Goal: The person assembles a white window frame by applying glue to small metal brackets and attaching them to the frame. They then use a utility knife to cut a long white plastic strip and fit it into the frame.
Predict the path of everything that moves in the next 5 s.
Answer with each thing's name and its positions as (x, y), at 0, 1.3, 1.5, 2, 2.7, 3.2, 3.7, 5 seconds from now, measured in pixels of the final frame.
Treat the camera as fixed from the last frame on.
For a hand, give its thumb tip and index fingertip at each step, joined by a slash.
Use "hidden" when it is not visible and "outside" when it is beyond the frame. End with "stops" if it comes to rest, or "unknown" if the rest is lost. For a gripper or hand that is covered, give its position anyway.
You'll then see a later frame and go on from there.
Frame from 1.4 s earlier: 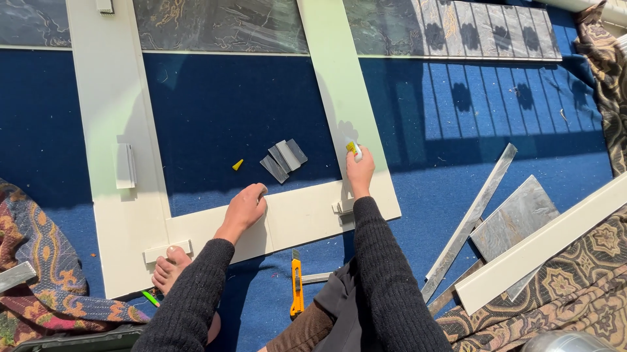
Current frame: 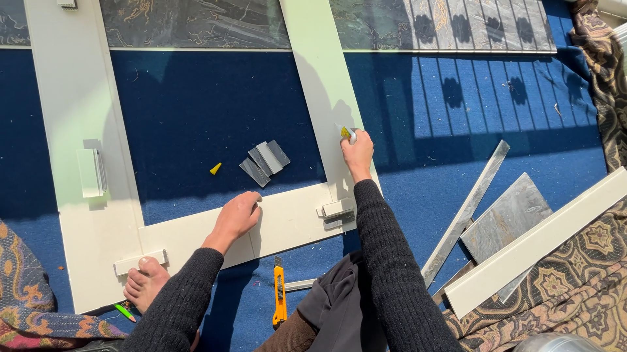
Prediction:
white glue bottle with yellow label: (348, 135) (348, 133) (346, 124) (284, 174) (236, 184) (235, 185) (237, 184) (298, 161)
small pale rectangular piece: (269, 157) (269, 157) (269, 157) (269, 157) (270, 153) (335, 120) (333, 122) (333, 126)
left hand: (255, 207)/(258, 207) (259, 211)/(261, 212) (257, 209)/(258, 209) (277, 192)/(271, 180) (239, 189)/(233, 177) (238, 190)/(232, 177) (240, 189)/(235, 176) (253, 192)/(245, 172)
right hand: (345, 137)/(350, 133) (345, 138)/(350, 133) (344, 127)/(349, 120) (281, 179)/(287, 173) (272, 166)/(277, 158) (335, 135)/(336, 126) (334, 137)/(334, 127) (299, 162)/(300, 158)

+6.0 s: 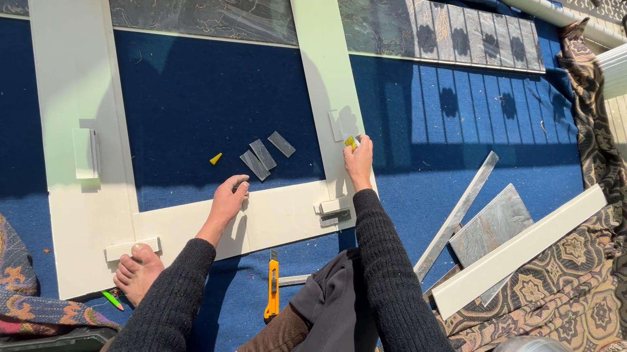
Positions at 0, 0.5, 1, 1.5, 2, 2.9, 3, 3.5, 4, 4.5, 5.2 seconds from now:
white glue bottle with yellow label: (352, 143) (350, 132) (324, 151) (242, 178) (241, 179) (236, 180) (237, 180) (239, 181) (257, 180) (347, 139) (349, 142)
small grey rectangular piece: (263, 154) (263, 154) (263, 154) (264, 152) (265, 153) (335, 120) (334, 120) (334, 122) stops
left hand: (246, 183)/(247, 177) (247, 185)/(249, 179) (260, 187)/(261, 180) (243, 180)/(237, 170) (242, 182)/(236, 171) (235, 183)/(229, 172) (235, 183)/(229, 172) (237, 183)/(231, 173) (256, 183)/(251, 171) (252, 176)/(252, 166) (253, 182)/(255, 174)
right hand: (348, 147)/(356, 138) (347, 137)/(353, 129) (320, 156)/(329, 149) (270, 172)/(272, 158) (270, 167)/(277, 159) (333, 133)/(337, 119) (333, 135)/(337, 120) (333, 137)/(335, 124) (263, 185)/(267, 158) (342, 140)/(349, 137) (345, 146)/(353, 143)

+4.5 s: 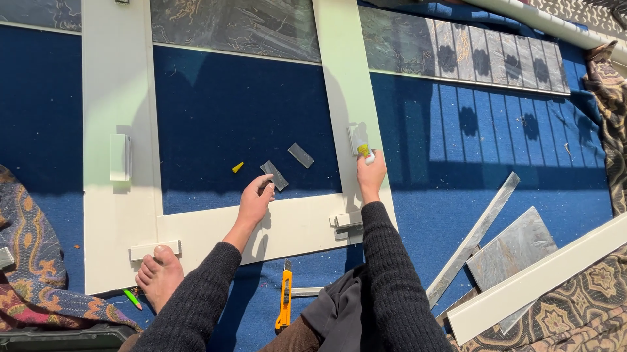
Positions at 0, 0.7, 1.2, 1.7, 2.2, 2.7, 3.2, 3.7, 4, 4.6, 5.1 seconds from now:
white glue bottle with yellow label: (365, 153) (367, 156) (345, 169) (260, 184) (255, 185) (256, 186) (257, 188) (266, 187) (276, 191) (364, 146) (366, 148)
small grey rectangular piece: (274, 175) (274, 175) (274, 175) (273, 174) (353, 144) (355, 136) stops
left hand: (271, 185)/(272, 175) (272, 190)/(274, 182) (280, 195)/(281, 186) (264, 186)/(258, 177) (258, 186)/(251, 176) (260, 188)/(253, 178) (261, 189)/(254, 179) (269, 190)/(263, 180) (280, 197)/(276, 186) (280, 190)/(280, 180) (275, 193)/(278, 186)
right hand: (360, 154)/(367, 151) (363, 160)/(370, 157) (340, 171)/(346, 168) (277, 187)/(281, 168) (351, 150)/(358, 146) (351, 144)/(357, 137) (351, 148)/(354, 142) (361, 156)/(353, 141) (353, 164)/(346, 144) (360, 148)/(365, 151) (363, 150)/(368, 152)

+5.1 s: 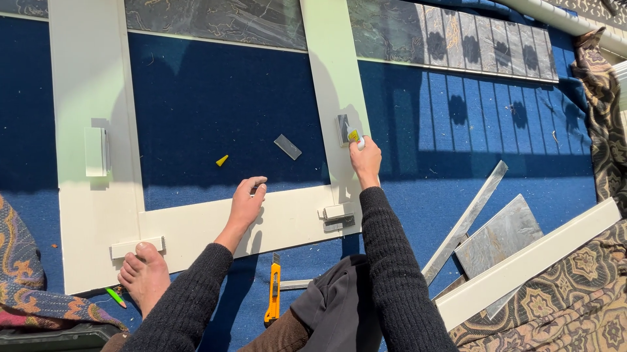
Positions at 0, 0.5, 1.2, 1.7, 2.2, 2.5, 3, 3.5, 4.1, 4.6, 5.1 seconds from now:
white glue bottle with yellow label: (356, 138) (361, 155) (256, 162) stops
small grey rectangular piece: (287, 147) (287, 147) (286, 149) (359, 125) (366, 118) (353, 122) (344, 124) stops
left hand: (263, 186)/(265, 179) (273, 191)/(275, 185) (259, 166)/(257, 154) (255, 174)/(250, 157) (251, 173)/(243, 160) (248, 172)/(241, 159) (248, 172)/(242, 159) (248, 172)/(242, 159) (247, 173)/(242, 159) (244, 179)/(240, 162) (231, 188)/(231, 171)
right hand: (352, 140)/(357, 143) (355, 156)/(362, 157) (290, 156)/(294, 147) (366, 128)/(363, 128) (365, 127)/(364, 122) (354, 129)/(363, 120) (341, 129)/(352, 120) (341, 131)/(352, 123) (349, 148)/(346, 129) (354, 173)/(344, 151) (346, 224)/(333, 212)

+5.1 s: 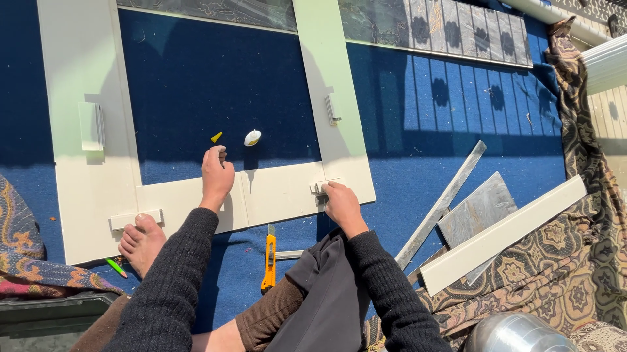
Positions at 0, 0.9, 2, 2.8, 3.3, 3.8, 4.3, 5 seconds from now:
left hand: (224, 165)/(224, 149) (99, 134)/(82, 133) (144, 222)/(144, 213) (144, 208)/(144, 206) (143, 207)/(144, 205) (146, 204)/(147, 205) (151, 205)/(149, 206) (138, 169)/(131, 172)
right hand: (335, 200)/(323, 190) (326, 201)/(324, 197) (327, 200)/(321, 191) (331, 194)/(326, 180) (330, 190)/(327, 183) (329, 191)/(325, 181) (330, 193)/(324, 181) (357, 186)/(370, 168)

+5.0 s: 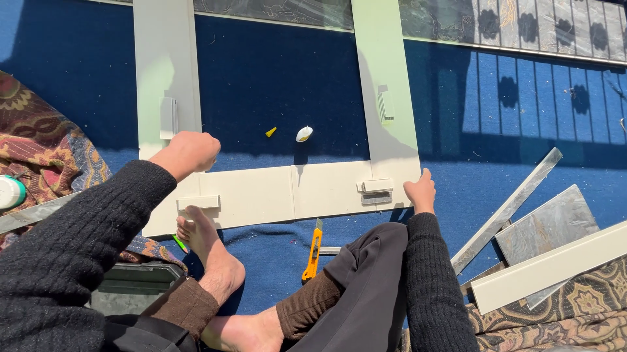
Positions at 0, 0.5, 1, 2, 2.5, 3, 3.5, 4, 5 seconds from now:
white window frame: (279, 70) (271, 65) (262, 57) (312, 78) (253, 85) (152, 78) (107, 48) (155, 33) (309, 58)
left hand: (209, 158)/(203, 161) (151, 210)/(133, 214) (180, 227)/(189, 234) (195, 228)/(185, 218) (46, 209)/(38, 200) outside outside outside (31, 139)/(79, 114)
right hand: (410, 188)/(426, 171) (413, 181)/(418, 185) (421, 174)/(423, 173) (475, 236)/(465, 231) (417, 293)/(385, 279) outside (345, 159)/(308, 134) (347, 164)/(329, 143) (343, 183)/(349, 165)

